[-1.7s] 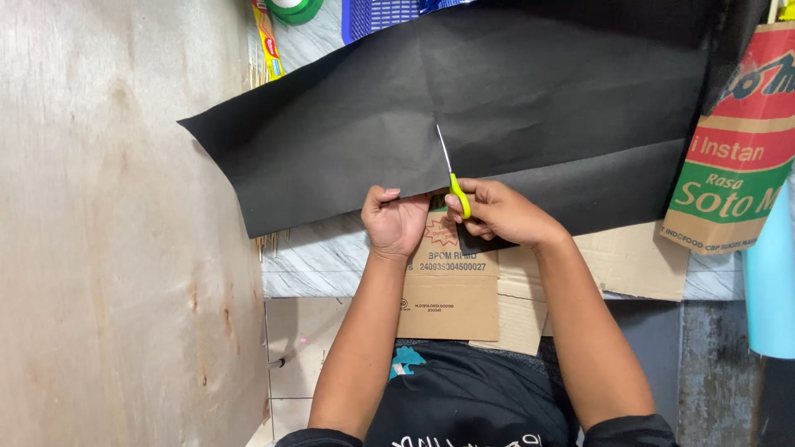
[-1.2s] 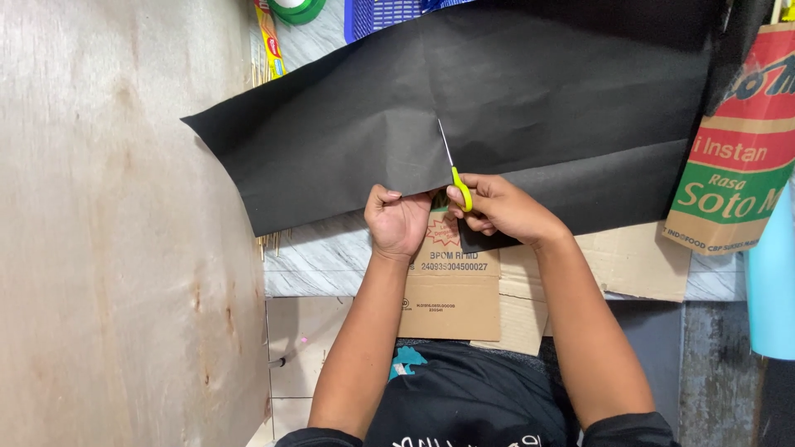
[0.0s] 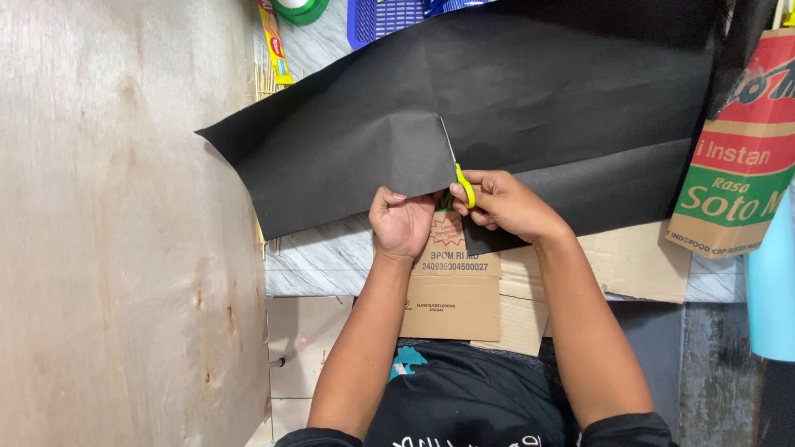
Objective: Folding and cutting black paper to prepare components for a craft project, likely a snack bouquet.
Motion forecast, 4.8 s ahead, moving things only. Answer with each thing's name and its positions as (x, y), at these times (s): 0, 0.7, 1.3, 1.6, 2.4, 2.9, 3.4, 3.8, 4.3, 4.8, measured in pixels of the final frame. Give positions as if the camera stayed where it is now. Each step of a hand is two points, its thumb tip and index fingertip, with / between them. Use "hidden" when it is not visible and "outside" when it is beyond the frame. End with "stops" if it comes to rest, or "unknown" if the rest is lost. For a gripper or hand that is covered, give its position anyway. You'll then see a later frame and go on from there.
black paper sheet: (460, 118) (462, 118) (463, 118) (464, 120) (474, 109) (474, 108) (477, 122) (449, 111) (384, 154) (422, 184)
yellow-handled scissors: (460, 170) (459, 169) (459, 169) (459, 172) (498, 185) (490, 189) (541, 189) (554, 190) (556, 195) (536, 194)
left hand: (395, 197)/(412, 155) (397, 199)/(414, 158) (396, 199)/(415, 160) (396, 192)/(411, 158) (384, 129)/(380, 163) (400, 150)/(393, 153) (361, 164)/(353, 176) (351, 169)/(335, 164) (328, 158)/(275, 133) (425, 239)/(440, 195)
right hand: (455, 188)/(452, 197) (457, 186)/(446, 190) (455, 185)/(443, 187) (453, 188)/(444, 194) (499, 214)/(490, 183) (496, 220)/(494, 177) (536, 224)/(548, 191) (544, 222)/(572, 206) (531, 214)/(565, 203) (527, 229)/(552, 202)

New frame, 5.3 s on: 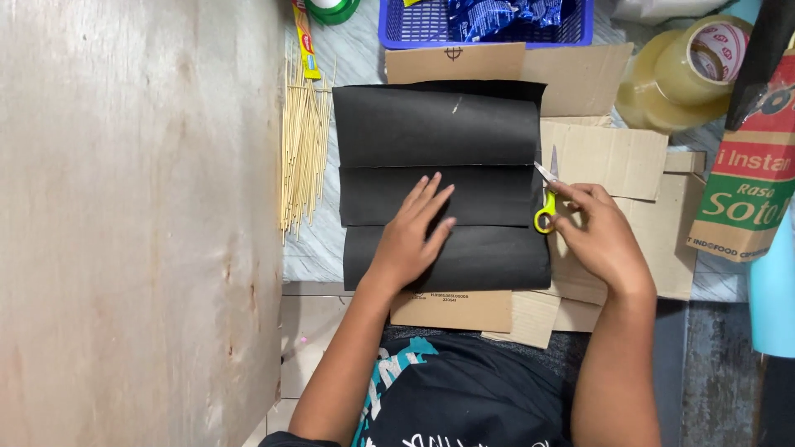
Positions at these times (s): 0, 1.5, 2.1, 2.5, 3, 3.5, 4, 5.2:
yellow-handled scissors: (551, 189) (590, 199) stops
left hand: (451, 220)/(453, 187) (334, 209)/(329, 196) (340, 211)/(326, 193) (346, 216)/(329, 188) (340, 225)/(324, 188) (348, 225)/(336, 199) (349, 215)/(339, 208) (341, 182)/(337, 193)
right hand: (553, 223)/(550, 188) (519, 182)/(534, 171) (522, 180)/(534, 172) (529, 179)/(536, 169) (538, 179)/(544, 167) (535, 182)/(543, 168) (537, 181)/(541, 169) (533, 178)/(536, 174)

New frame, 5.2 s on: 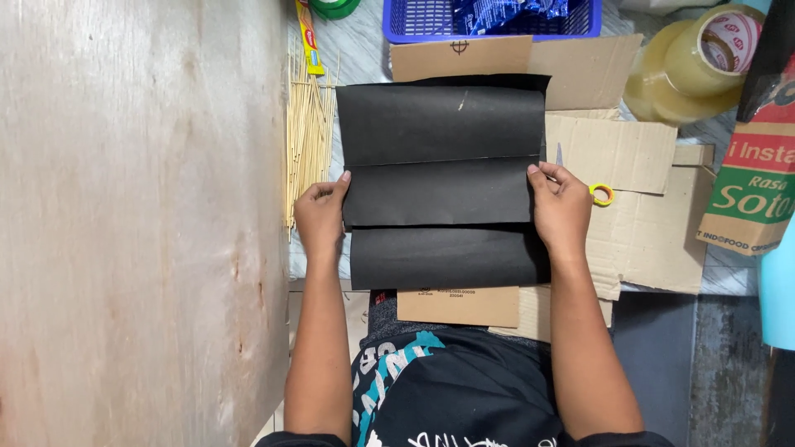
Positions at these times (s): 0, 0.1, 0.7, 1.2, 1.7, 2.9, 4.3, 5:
left hand: (344, 177)/(339, 189) (344, 177)/(341, 190) (336, 206)/(336, 167) (352, 184)/(357, 160) (359, 172)/(359, 171) (350, 172)/(354, 161) (368, 157)/(328, 139) (383, 170)/(305, 132)
right hand: (537, 172)/(539, 168) (538, 172)/(540, 168) (537, 168)/(530, 179) (536, 169)/(533, 180) (547, 175)/(557, 134) (518, 171)/(514, 164) (504, 150)/(537, 117) (514, 177)/(564, 121)

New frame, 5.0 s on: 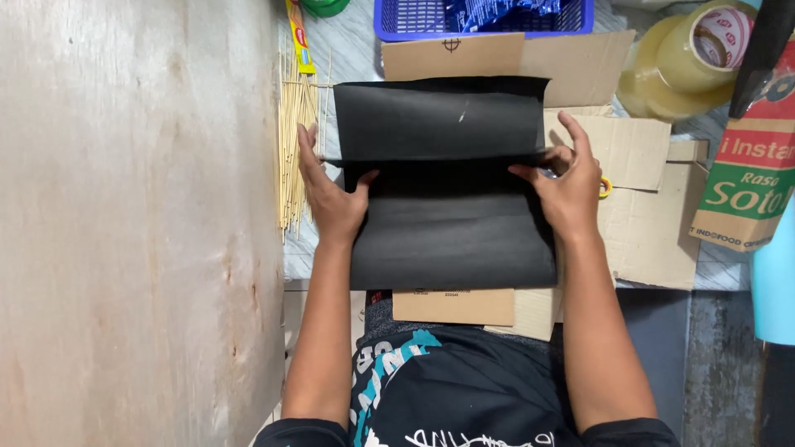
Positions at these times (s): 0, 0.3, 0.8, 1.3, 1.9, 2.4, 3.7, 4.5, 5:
left hand: (378, 167)/(298, 129) (351, 193)/(362, 189) (371, 219)/(391, 176) (401, 206)/(400, 172) (399, 141)/(389, 76) (421, 167)/(442, 151) (341, 168)/(350, 147) (507, 193)/(498, 164) (421, 167)/(411, 157)
right hand: (510, 173)/(560, 117) (525, 184)/(515, 173) (531, 187)/(509, 174) (523, 175)/(513, 170) (513, 163)/(552, 111) (509, 165)/(483, 147) (514, 198)/(505, 168) stops

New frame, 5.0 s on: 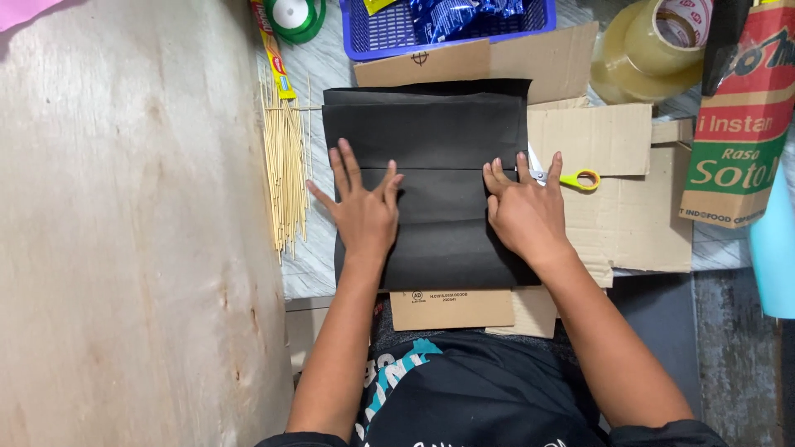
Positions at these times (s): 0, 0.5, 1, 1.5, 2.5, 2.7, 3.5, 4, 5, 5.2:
left hand: (401, 177)/(392, 168) (367, 178)/(340, 158) (366, 180)/(342, 159) (363, 181)/(341, 158) (359, 183)/(339, 160) (360, 184)/(339, 159) (377, 193)/(369, 163) (376, 192)/(370, 163) (396, 198)/(396, 170) (397, 200)/(395, 172)
right hand: (497, 199)/(485, 172) (500, 197)/(487, 169) (502, 200)/(487, 169) (499, 201)/(494, 171) (490, 190)/(493, 169) (493, 197)/(495, 168) (441, 210)/(421, 170) (439, 204)/(410, 171) (501, 206)/(483, 169) (461, 211)/(439, 170)

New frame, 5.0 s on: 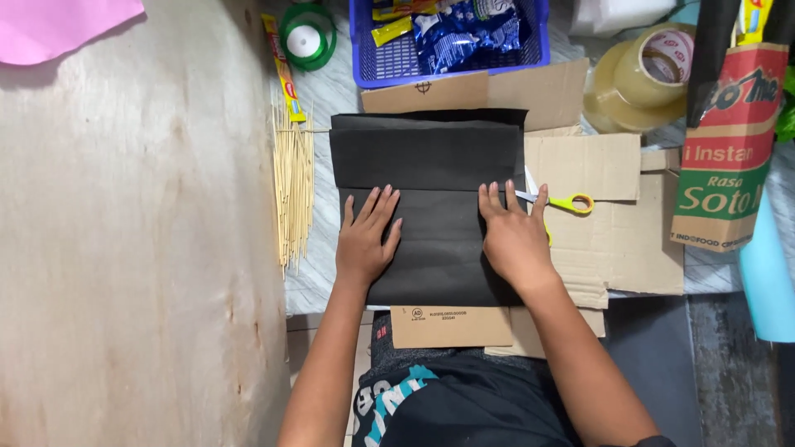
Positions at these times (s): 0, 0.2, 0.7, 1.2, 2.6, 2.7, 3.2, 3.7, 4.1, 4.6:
left hand: (398, 218)/(398, 191) (399, 219)/(398, 193) (378, 212)/(373, 185) (377, 214)/(375, 184) (452, 226)/(448, 185) (476, 231)/(476, 191) (384, 208)/(362, 188) (379, 203)/(339, 188) (375, 204)/(334, 191) (432, 181)/(431, 111)
right hand: (499, 227)/(481, 191) (460, 230)/(439, 191) (461, 215)/(458, 193) (432, 219)/(435, 188) (467, 219)/(473, 197) (468, 220)/(474, 199) (464, 223)/(470, 199) (466, 220)/(471, 196) (494, 215)/(499, 193) (504, 219)/(527, 179)

